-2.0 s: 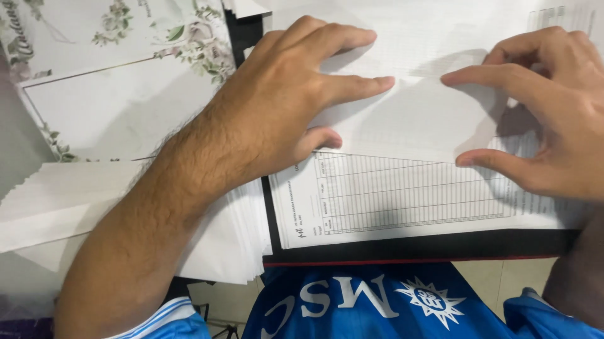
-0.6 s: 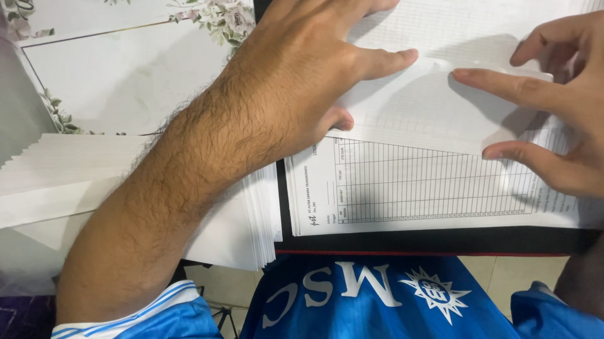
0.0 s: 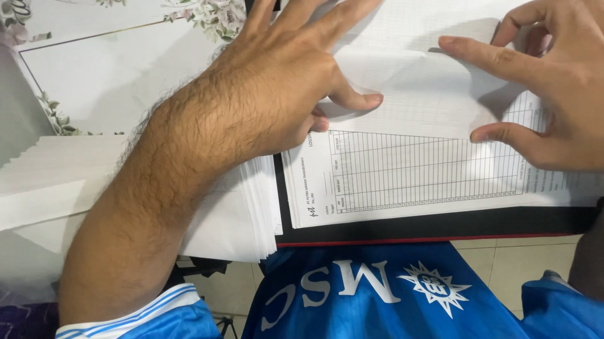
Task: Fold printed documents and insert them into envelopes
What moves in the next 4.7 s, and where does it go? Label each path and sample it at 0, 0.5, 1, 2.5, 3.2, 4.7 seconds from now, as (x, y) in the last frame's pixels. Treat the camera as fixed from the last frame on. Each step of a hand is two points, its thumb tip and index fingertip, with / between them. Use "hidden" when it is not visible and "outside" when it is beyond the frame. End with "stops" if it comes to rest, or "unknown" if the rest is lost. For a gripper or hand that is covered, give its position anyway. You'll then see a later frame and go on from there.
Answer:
left hand: (319, 134)/(374, 99) (322, 129)/(378, 90) (321, 127)/(380, 94) (336, 120)/(365, 62) (316, 136)/(367, 71) (308, 132)/(361, 76)
right hand: (474, 136)/(453, 41) (476, 140)/(461, 34) (483, 138)/(473, 30) (478, 124)/(462, 34) (466, 125)/(407, 55) (484, 144)/(504, 57)

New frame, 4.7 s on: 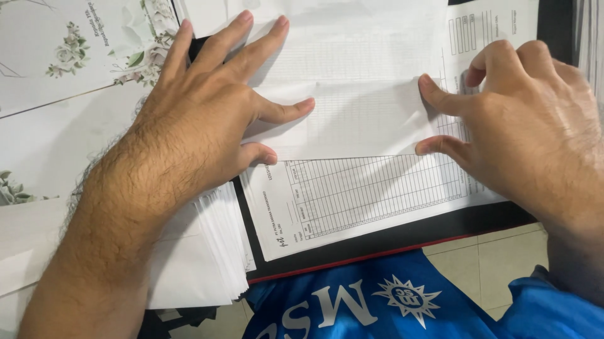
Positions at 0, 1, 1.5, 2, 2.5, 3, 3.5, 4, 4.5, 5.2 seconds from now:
left hand: (267, 167)/(307, 112) (272, 168)/(296, 93) (276, 162)/(229, 102) (270, 174)/(267, 78) (275, 162)/(260, 86) (277, 159)/(249, 93) (280, 160)/(231, 106) (278, 160)/(228, 120) (273, 166)/(229, 110) (255, 169)/(240, 99)
right hand: (427, 156)/(428, 82) (428, 147)/(376, 64) (397, 131)/(281, 72) (403, 100)/(262, 75) (428, 149)/(380, 64) (437, 151)/(449, 84) (334, 138)/(307, 59) (308, 150)/(285, 90) (425, 137)/(424, 69) (435, 143)/(457, 65)

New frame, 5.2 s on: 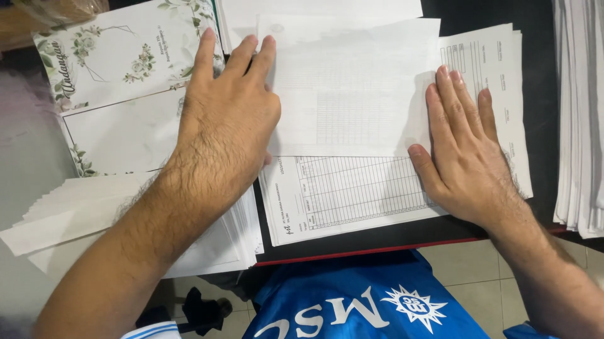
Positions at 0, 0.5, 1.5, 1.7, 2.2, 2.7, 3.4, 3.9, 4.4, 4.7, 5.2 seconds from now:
left hand: (263, 166)/(255, 108) (306, 75)/outside (354, 225)/(365, 218) (341, 207)/(353, 187) (339, 192)/(323, 179) (402, 219)/(400, 167) (403, 220)/(387, 156) (390, 201)/(385, 160) (393, 203)/(380, 159) (393, 206)/(380, 151) (389, 196)/(380, 163)
right hand: (412, 148)/(430, 84) (416, 148)/(432, 88) (452, 178)/(464, 163) (451, 186)/(465, 163) (463, 167)/(462, 169) (472, 164)/(502, 121) (430, 177)/(453, 136) (416, 189)/(435, 145) (416, 186)/(436, 139) (416, 182)/(431, 142) (423, 179)/(438, 151)

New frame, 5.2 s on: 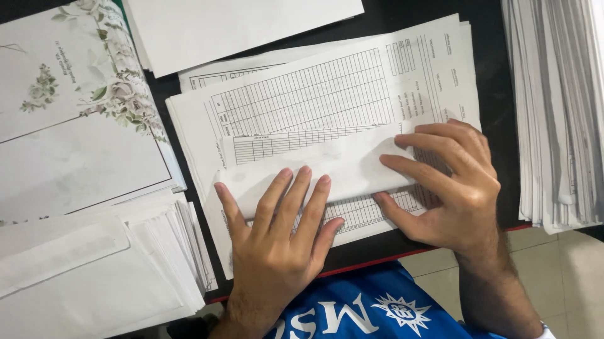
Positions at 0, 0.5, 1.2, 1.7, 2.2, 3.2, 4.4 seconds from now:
left hand: (341, 213)/(326, 180) (337, 220)/(330, 198) (340, 212)/(334, 186) (339, 211)/(332, 183) (338, 210)/(331, 182) (331, 210)/(324, 181) (305, 221)/(292, 185)
right hand: (376, 191)/(388, 160) (368, 202)/(381, 176) (369, 204)/(384, 164) (369, 199)/(381, 162) (368, 200)/(381, 162) (360, 202)/(371, 162) (370, 204)/(377, 164)

